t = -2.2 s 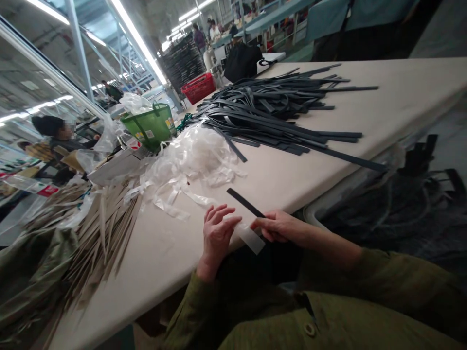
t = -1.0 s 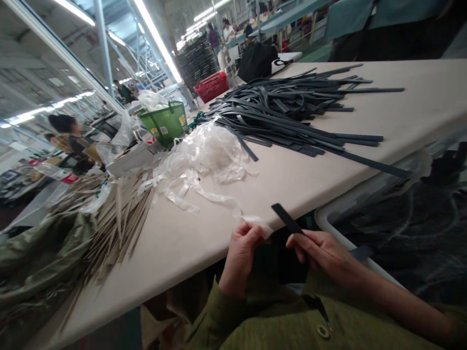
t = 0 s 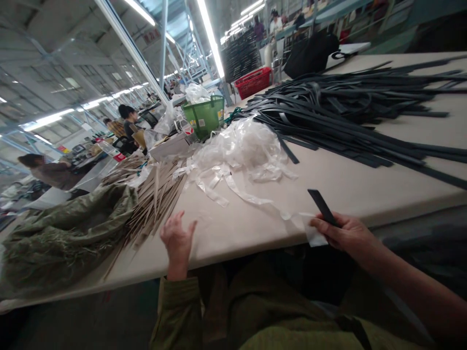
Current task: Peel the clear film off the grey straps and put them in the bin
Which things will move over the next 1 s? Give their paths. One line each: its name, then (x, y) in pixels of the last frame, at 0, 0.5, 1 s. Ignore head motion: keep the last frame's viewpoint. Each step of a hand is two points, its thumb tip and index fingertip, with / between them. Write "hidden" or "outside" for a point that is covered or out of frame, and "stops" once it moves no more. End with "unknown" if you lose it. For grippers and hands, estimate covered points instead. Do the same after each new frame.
grey strap: (324, 209) (306, 200) (335, 217)
clear film strip: (271, 205) (263, 200) (266, 202)
left hand: (191, 221)/(184, 215) (265, 217)/(264, 218) (311, 222)/(304, 231)
right hand: (307, 221)/(307, 225) (298, 212)/(301, 222) (328, 221)/(318, 233)

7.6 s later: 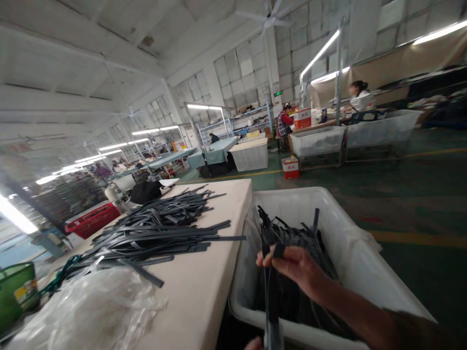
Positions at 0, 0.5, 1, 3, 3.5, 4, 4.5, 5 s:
grey strap: (271, 292) (295, 207) hidden hidden hidden hidden hidden hidden
bunch of grey straps: hidden hidden hidden (207, 259) (244, 303) (233, 334) outside outside
right hand: (271, 258)/(263, 264) (293, 219)/(293, 220) (318, 314)/(317, 312) (220, 273)/(227, 274) unknown

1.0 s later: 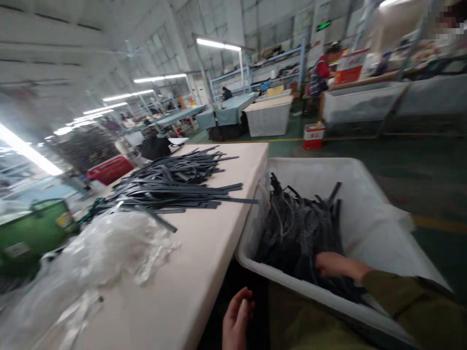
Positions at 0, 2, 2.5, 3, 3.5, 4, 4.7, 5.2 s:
bunch of grey straps: hidden (217, 219) (252, 261) (243, 286) outside outside (199, 325) (214, 284)
right hand: (314, 273)/(314, 271) (230, 232)/(236, 234) unknown

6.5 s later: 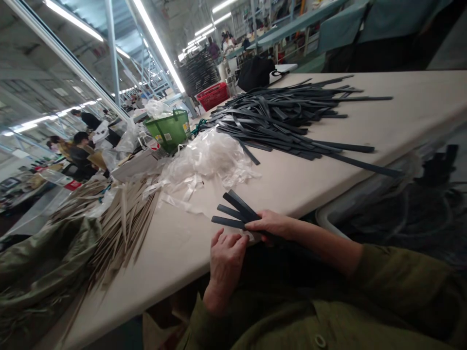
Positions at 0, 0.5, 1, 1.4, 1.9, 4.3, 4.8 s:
bunch of grey straps: (242, 214) (236, 205) (244, 201) (286, 223) (287, 226) hidden hidden
clear film strip: (204, 214) (204, 214) (208, 212) (205, 210) (210, 211) (266, 240) (262, 232)
grey strap: hidden hidden hidden (263, 229) (266, 231) (277, 249) (273, 241)
left hand: (244, 242)/(250, 238) (246, 240)/(248, 240) (251, 230)/(254, 234) (240, 218)/(240, 222) (254, 221)/(255, 224) (340, 292)/(344, 286) (353, 301)/(358, 293)
right hand: (244, 228)/(249, 231) (241, 222)/(244, 224) (247, 218)/(249, 221) (288, 239)/(291, 249) (284, 238)/(279, 240) unknown

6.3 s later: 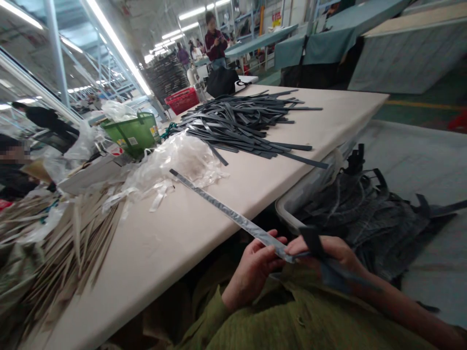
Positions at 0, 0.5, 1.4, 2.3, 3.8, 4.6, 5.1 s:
bunch of grey straps: (325, 262) (392, 226) (376, 189) outside (461, 280) (462, 305) (444, 278)
clear film strip: (233, 216) (271, 259) (326, 235) (460, 249) hidden hidden hidden
grey strap: (233, 216) (268, 257) (324, 238) (463, 243) hidden hidden hidden
left hand: (273, 243)/(274, 233) (217, 186)/(220, 180) (328, 238)/(328, 251) (285, 252)/(283, 238) (295, 264)/(297, 256) (294, 265)/(296, 257) (293, 268)/(296, 260)
right hand: (299, 260)/(292, 257) (359, 251)/(344, 257) (350, 214)/(323, 215) outside outside (436, 234)/(436, 238) unknown

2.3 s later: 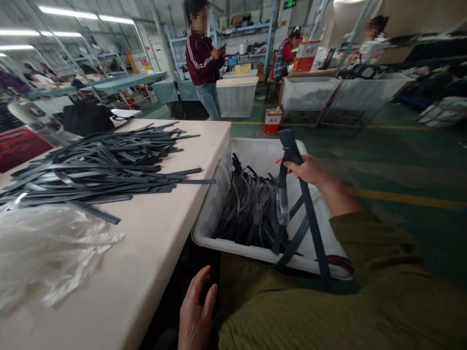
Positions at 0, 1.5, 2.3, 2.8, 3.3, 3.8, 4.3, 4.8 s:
bunch of grey straps: (303, 190) (295, 216) (301, 231) (284, 231) (234, 231) (138, 341) (169, 301) (169, 286)
left hand: (212, 284)/(208, 268) (227, 285)/(228, 273) (227, 287)/(227, 275) (226, 292)/(227, 279) (215, 292)/(219, 277) outside outside outside/(29, 349)
right hand: (281, 161)/(279, 163) (283, 179)/(284, 179) (278, 197)/(279, 199) unknown

